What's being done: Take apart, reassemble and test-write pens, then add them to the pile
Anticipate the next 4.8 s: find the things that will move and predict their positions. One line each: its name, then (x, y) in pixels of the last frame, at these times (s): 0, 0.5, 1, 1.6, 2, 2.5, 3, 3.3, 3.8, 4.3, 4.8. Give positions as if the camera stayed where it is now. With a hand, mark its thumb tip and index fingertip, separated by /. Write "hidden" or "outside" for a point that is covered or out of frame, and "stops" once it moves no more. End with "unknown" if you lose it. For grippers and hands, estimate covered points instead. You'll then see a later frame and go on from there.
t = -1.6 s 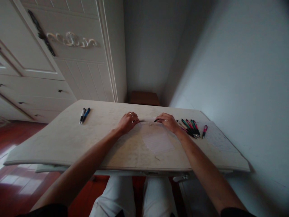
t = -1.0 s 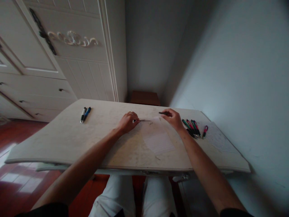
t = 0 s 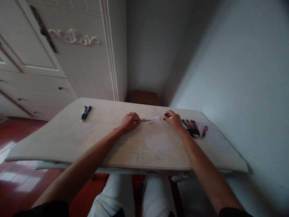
black pen grip section: (165, 117) (164, 118) (160, 116) stops
left hand: (140, 122)/(141, 122) (140, 121)/(141, 123) (140, 121)/(141, 122) (139, 119)/(140, 117) (139, 121)/(141, 119) (139, 121)/(141, 119) (139, 121)/(141, 121) (139, 121)/(141, 120) (136, 121)/(140, 119) (146, 126)/(148, 123) (145, 123)/(146, 123)
right hand: (165, 117)/(165, 115) (164, 115)/(164, 113) (170, 112)/(168, 111) (162, 118)/(160, 115) (163, 119)/(158, 117) (163, 118)/(159, 114) (162, 117)/(160, 115) (156, 120)/(153, 116) (151, 125)/(148, 121) (149, 125)/(146, 119) (149, 123)/(147, 119)

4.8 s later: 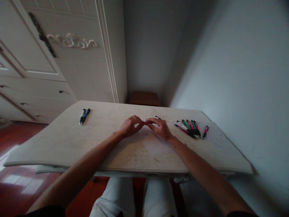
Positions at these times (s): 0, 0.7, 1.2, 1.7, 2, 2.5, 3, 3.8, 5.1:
left hand: (143, 124)/(145, 125) (139, 121)/(139, 122) (139, 121)/(140, 122) (139, 122)/(140, 123) (138, 122)/(139, 123) (140, 122)/(141, 123) (140, 123)/(141, 124) (138, 125)/(138, 117) (139, 123)/(139, 123)
right hand: (147, 125)/(145, 120) (145, 129)/(143, 121) (146, 128)/(143, 121) (147, 127)/(143, 125) (153, 121)/(147, 120) (154, 122)/(149, 122) (153, 123)/(148, 124) (154, 120)/(150, 119) (153, 121)/(150, 120)

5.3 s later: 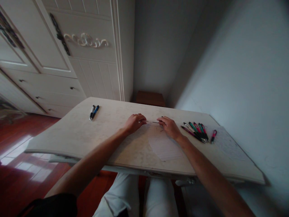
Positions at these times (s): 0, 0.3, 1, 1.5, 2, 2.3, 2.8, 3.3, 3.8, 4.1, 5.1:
right hand: (160, 122)/(155, 121) (157, 123)/(153, 122) (166, 115)/(164, 112) (162, 128)/(162, 129) (162, 127)/(162, 128) (163, 121)/(163, 123) (161, 122)/(161, 123) (161, 122)/(161, 123) (160, 122)/(160, 124) (160, 123)/(159, 124) (158, 127)/(155, 123)

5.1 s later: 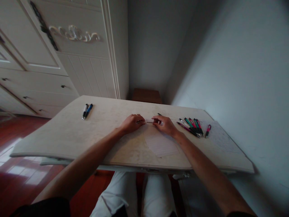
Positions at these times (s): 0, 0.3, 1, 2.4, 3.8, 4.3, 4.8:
thin ink refill: (151, 122) (149, 124) (150, 121) (150, 121) (150, 111) (150, 114) (149, 115)
left hand: (144, 123)/(145, 123) (144, 123)/(145, 123) (144, 122)/(145, 122) (144, 121)/(144, 121) (146, 116)/(145, 117) (143, 117)/(143, 119) (142, 118)/(143, 119)
right hand: (154, 124)/(151, 120) (153, 125)/(149, 121) (153, 123)/(152, 119) (163, 112)/(163, 107) (163, 114)/(161, 106) (162, 111)/(162, 110) (159, 113)/(159, 112)

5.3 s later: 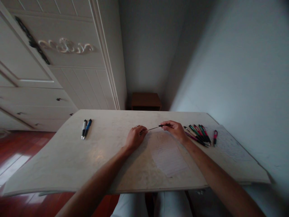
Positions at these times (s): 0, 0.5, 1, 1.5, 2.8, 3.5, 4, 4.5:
black pen grip section: (163, 125) (164, 125) (165, 123) (164, 125) (164, 126) (164, 126) (159, 129) (158, 129)
right hand: (162, 127)/(162, 124) (163, 127)/(162, 125) (164, 125)/(163, 123) (164, 126)/(163, 124) (163, 128)/(162, 125) (163, 127)/(162, 125) (158, 133)/(156, 129) (157, 133)/(155, 128)

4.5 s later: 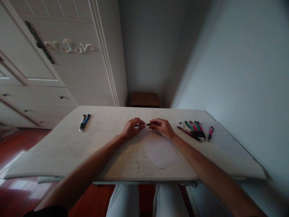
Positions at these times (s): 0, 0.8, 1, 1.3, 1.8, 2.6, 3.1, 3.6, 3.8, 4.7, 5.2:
black pen grip section: (152, 124) (156, 120) (158, 120) (158, 119) (159, 120) (158, 120) (156, 121) stops
white pen barrel: (141, 125) (145, 119) (146, 120) (147, 118) (147, 120) (146, 120) (146, 122) stops
left hand: (145, 127)/(145, 125) (142, 119)/(140, 119) (143, 121)/(142, 122) (143, 120)/(142, 117) (144, 122)/(142, 116) (143, 121)/(143, 124) (143, 120)/(143, 125) (143, 120)/(143, 123) (144, 123)/(144, 121) (142, 118)/(142, 124) (143, 120)/(142, 118)
right hand: (150, 126)/(149, 122) (154, 121)/(153, 121) (155, 121)/(153, 121) (156, 120)/(155, 119) (156, 120)/(155, 120) (155, 121)/(155, 121) (155, 121)/(154, 122) (156, 120)/(154, 121) (156, 120)/(154, 122) (154, 121)/(153, 123) (154, 121)/(152, 123)

